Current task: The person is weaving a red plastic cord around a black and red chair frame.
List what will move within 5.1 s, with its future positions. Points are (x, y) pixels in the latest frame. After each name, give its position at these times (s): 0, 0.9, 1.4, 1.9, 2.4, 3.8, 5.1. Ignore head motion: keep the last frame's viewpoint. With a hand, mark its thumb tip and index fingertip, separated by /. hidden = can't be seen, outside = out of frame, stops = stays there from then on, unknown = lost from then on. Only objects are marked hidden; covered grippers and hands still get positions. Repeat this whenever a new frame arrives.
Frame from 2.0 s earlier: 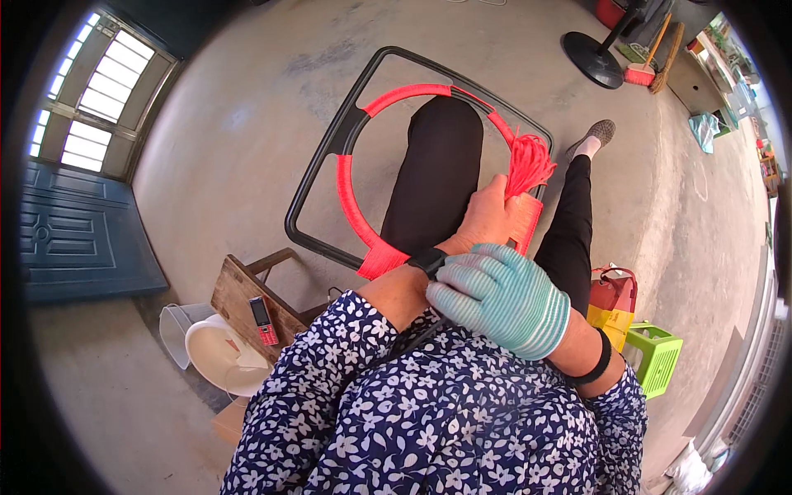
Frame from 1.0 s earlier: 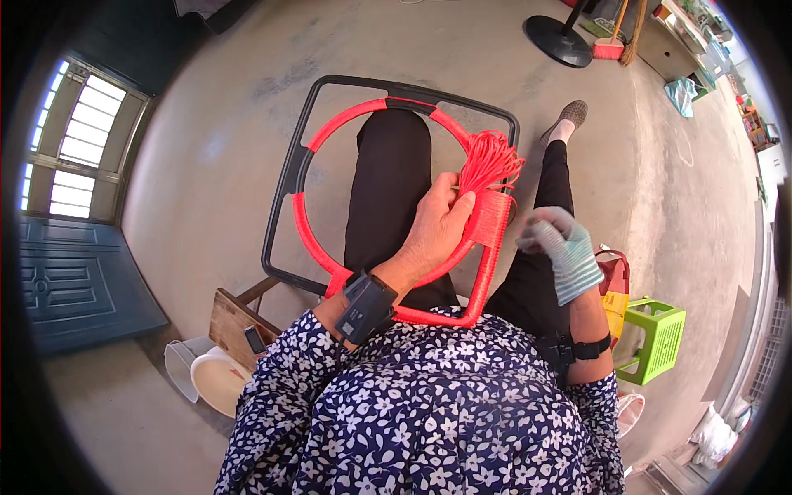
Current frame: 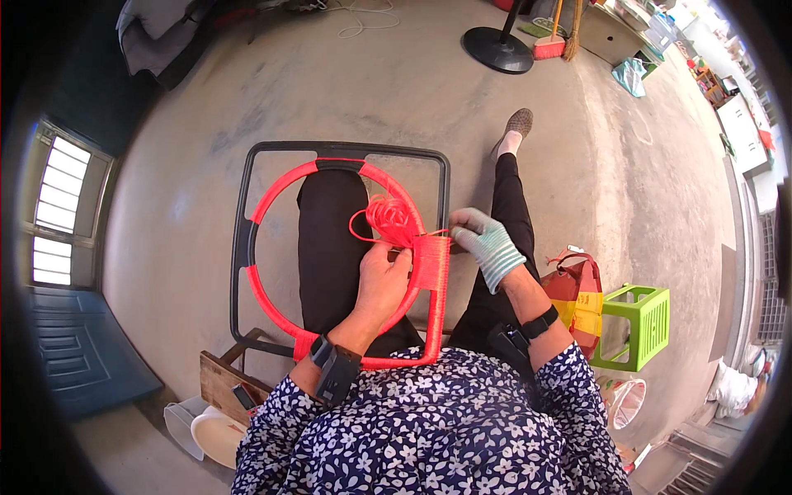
black and red chair frame: (340, 254) (337, 252) (338, 252) (338, 250) (337, 250) (289, 269) (339, 248)
bundle of red plastic cord: (391, 223) (379, 228) (517, 209) (489, 245) (488, 247) (456, 341) (507, 262)
left hand: (407, 249)/(408, 241) (407, 244)/(414, 237) (412, 241)/(416, 230) (414, 239)/(416, 227) (413, 240)/(415, 233) (255, 256)/(303, 242) (425, 249)/(425, 238)
right hand: (454, 230)/(447, 221) (435, 239)/(431, 223) (551, 208)/(539, 201) (475, 230)/(467, 223) (470, 232)/(469, 238) (423, 370)/(418, 353) (494, 231)/(484, 232)

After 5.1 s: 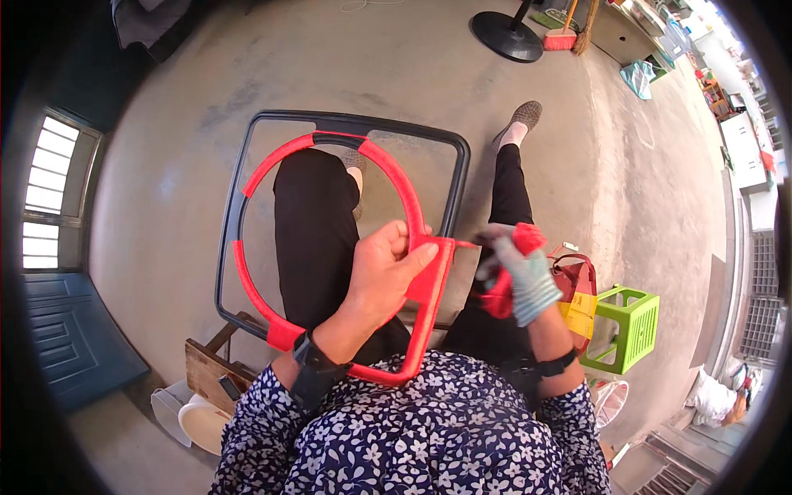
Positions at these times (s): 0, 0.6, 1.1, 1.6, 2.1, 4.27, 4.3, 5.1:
bundle of red plastic cord: (514, 266) (479, 266) (473, 259) (476, 259) (476, 262) (399, 234) (395, 233) (479, 269)
left hand: (431, 250)/(432, 236) (418, 254)/(402, 240) (421, 261)/(410, 249) (421, 256)/(416, 251) (413, 245)/(418, 236) (399, 244)/(401, 227) (397, 247)/(399, 231) (424, 253)/(432, 265)
right hand: (503, 233)/(491, 232) (449, 251)/(452, 258) (449, 241)/(453, 254) (450, 242)/(463, 258) (452, 246)/(459, 260) (454, 230)/(472, 195) (451, 238)/(469, 196) (465, 286)/(476, 264)

